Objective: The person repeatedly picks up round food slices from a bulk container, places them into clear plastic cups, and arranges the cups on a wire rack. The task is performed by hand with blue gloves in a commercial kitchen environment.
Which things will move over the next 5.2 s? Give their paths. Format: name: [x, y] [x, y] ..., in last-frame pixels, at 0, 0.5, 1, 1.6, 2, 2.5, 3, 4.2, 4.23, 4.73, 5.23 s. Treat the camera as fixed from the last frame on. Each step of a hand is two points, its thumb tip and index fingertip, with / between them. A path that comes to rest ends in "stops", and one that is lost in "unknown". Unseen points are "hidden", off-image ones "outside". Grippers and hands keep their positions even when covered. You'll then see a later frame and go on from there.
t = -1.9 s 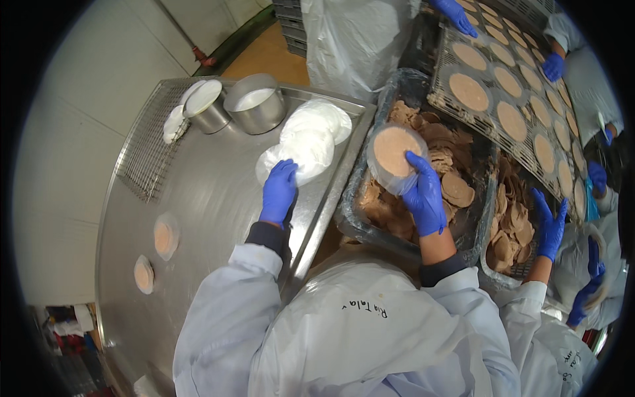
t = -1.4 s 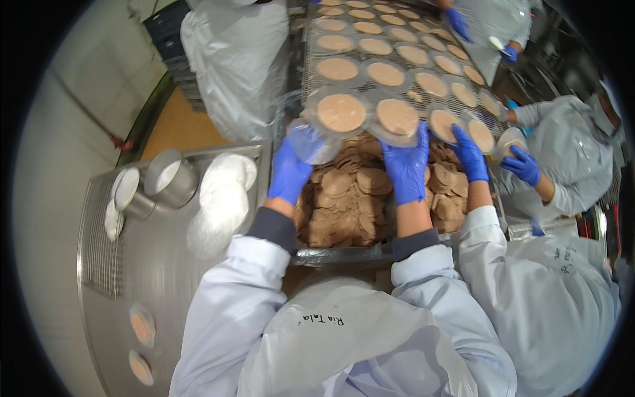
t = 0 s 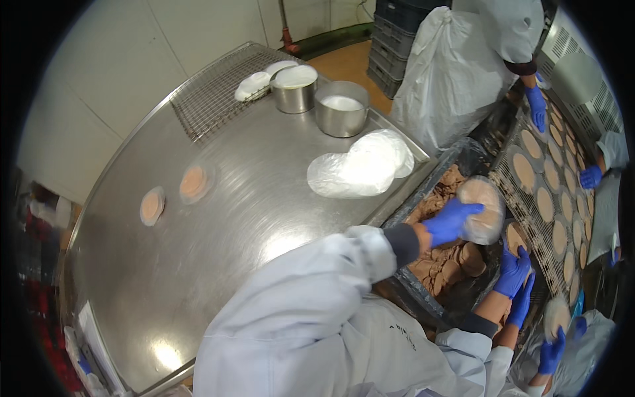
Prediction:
patty stack with clear liners: [480, 208] [188, 243] stops
patty stack with clear liners: [516, 241] [534, 211] [526, 201] [455, 187] [520, 211] [473, 186] [224, 189] stops
patty stack with clear liners: hidden hidden hidden hidden hidden hidden [536, 221] [514, 235] [520, 238] [567, 264] [506, 230]
left hand: [474, 201]/[477, 198] [220, 177]/[215, 176] [496, 190]/[499, 191] [439, 174]/[445, 177] [497, 178]/[501, 182] [441, 171]/[447, 175] [314, 162]/[314, 158] [372, 157]/[378, 154] [395, 160]/[401, 158] [501, 192]/[510, 202] [468, 189]/[473, 195]
right hand: [525, 245]/[520, 234] [518, 223]/[513, 208] [520, 234]/[536, 223] [514, 203]/[528, 198] [535, 247]/[524, 233] [476, 189]/[480, 180] [532, 230]/[513, 219] [510, 236]/[507, 227] [519, 237]/[515, 228] [554, 262]/[554, 247] [545, 246]/[539, 231]

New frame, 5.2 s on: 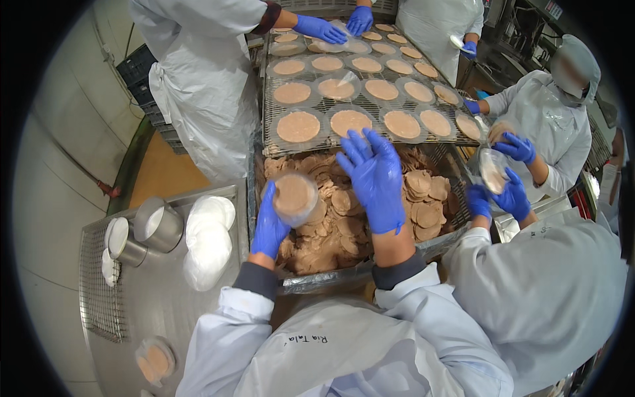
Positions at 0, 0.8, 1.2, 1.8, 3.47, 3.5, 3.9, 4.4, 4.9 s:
patty stack with clear liners: [295, 197] [148, 301] outside stops
patty stack with clear liners: [351, 124] [311, 192] [324, 181] [355, 156] [137, 340] stops
patty stack with clear liners: hidden hidden hidden hidden [302, 141] [302, 141] [334, 153] [217, 240] [331, 147]
left hand: [276, 179]/[290, 174] [170, 287]/[177, 277] [176, 248]/[175, 238] [268, 171]/[277, 162] [151, 305]/[157, 295] [155, 290]/[161, 281] [283, 161]/[288, 154] [196, 272]/[195, 266] [263, 173]/[265, 160]
right hand: [377, 138]/[364, 131] [326, 187]/[316, 183] [347, 129]/[368, 99] [372, 149]/[371, 137] [312, 158]/[302, 159] [323, 152]/[310, 154] [361, 151]/[351, 143] [279, 206]/[272, 201] [363, 141]/[346, 137]

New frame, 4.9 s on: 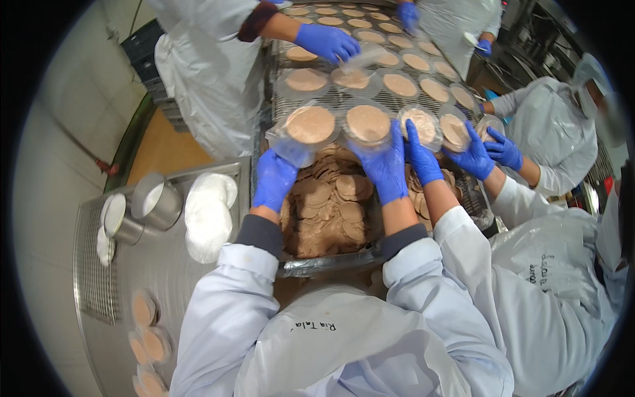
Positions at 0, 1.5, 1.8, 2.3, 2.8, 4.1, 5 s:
patty stack with clear liners: [368, 129] [215, 240] [170, 374] stops
patty stack with clear liners: hidden [280, 169] [263, 197] [305, 159] [308, 151] [306, 162] [282, 151]
left hand: [289, 147]/[290, 134] [221, 252]/[227, 236] [180, 329]/[179, 319] [283, 143]/[301, 140] [301, 144]/[308, 140] [285, 157]/[302, 151] [286, 158]/[285, 153]
right hand: [386, 128]/[369, 122] [301, 161]/[295, 148] [282, 184]/[269, 183] [363, 134]/[362, 130] [387, 154]/[380, 146] [355, 147]/[355, 134] [329, 143]/[324, 149]

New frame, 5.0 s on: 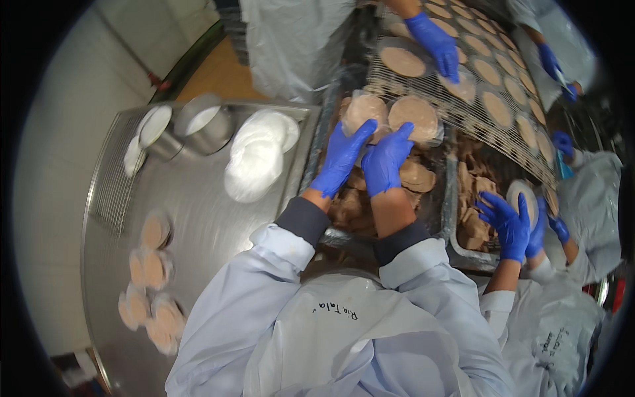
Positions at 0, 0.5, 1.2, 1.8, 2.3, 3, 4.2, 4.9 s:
patty stack with clear liners: [365, 114] [205, 195] [184, 225] stops
patty stack with clear liners: [414, 119] [410, 155] [425, 142] [385, 149] [341, 129] [181, 186] stops
patty stack with clear liners: hidden hidden hidden [457, 110] [453, 146] [453, 131] [414, 108] [455, 66]
left hand: [362, 123]/[359, 117] [201, 200]/[203, 190] [405, 130]/[411, 130] [381, 135]/[385, 130] [333, 134]/[330, 125] [284, 129]/[289, 122] [384, 91]/[394, 94] [413, 106]/[427, 99]
right hand: [408, 123]/[398, 127] [424, 146]/[413, 140] [433, 154]/[423, 149] [445, 129]/[431, 127] [458, 148]/[451, 137] [473, 128]/[451, 115] [448, 165]/[445, 156] [447, 171]/[441, 161]

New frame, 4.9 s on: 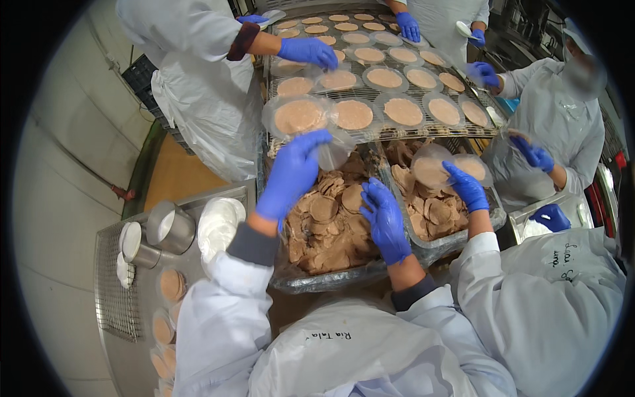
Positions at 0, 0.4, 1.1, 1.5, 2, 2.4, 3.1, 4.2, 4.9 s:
patty stack with clear liners: [298, 117] [272, 154] [183, 379] stops
patty stack with clear liners: [352, 114] [351, 132] [344, 179] [337, 168] [328, 195] [302, 194] [340, 152] [191, 373] [191, 373]
patty stack with clear liners: hidden hidden hidden hidden hidden hidden hidden [321, 143] [344, 210]
left hand: [311, 154]/[321, 139] [298, 163]/[290, 143] [192, 320]/[182, 313] [173, 262]/[171, 252] [302, 178]/[297, 167] [220, 260]/[218, 255] [298, 172]/[298, 153] [189, 304]/[171, 304] [269, 180]/[277, 172]
right hand: [373, 189]/[369, 181] [381, 140]/[367, 137] [370, 167]/[361, 163] [383, 139]/[360, 129] [363, 177]/[347, 169] [317, 188]/[313, 173] [381, 143]/[371, 133] [354, 123]/[338, 127] [360, 173]/[355, 176]

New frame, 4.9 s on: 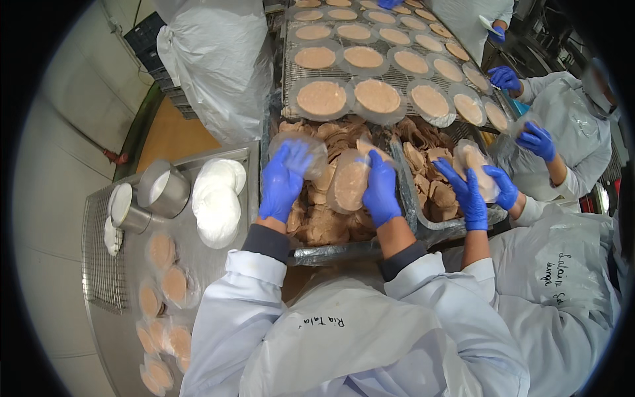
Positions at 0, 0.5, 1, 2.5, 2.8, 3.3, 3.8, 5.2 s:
patty stack with clear liners: [351, 182] [359, 183] [309, 148] hidden hidden hidden hidden hidden
patty stack with clear liners: hidden hidden hidden [385, 107] [340, 165] [333, 153] [393, 122] hidden
left hand: [282, 142]/[289, 136] [310, 137]/[323, 133] [279, 134]/[303, 129] [307, 125]/[314, 122] [308, 161]/[304, 154] [221, 195]/[224, 188] [340, 126]/[331, 111] [311, 136]/[320, 129]
right hand: [373, 147]/[366, 150] [368, 135]/[359, 132] [367, 55]/[355, 58] [396, 109]/[379, 104] [370, 153]/[349, 147] [343, 151]/[339, 141] [412, 119]/[405, 110] [417, 91]/[409, 83]

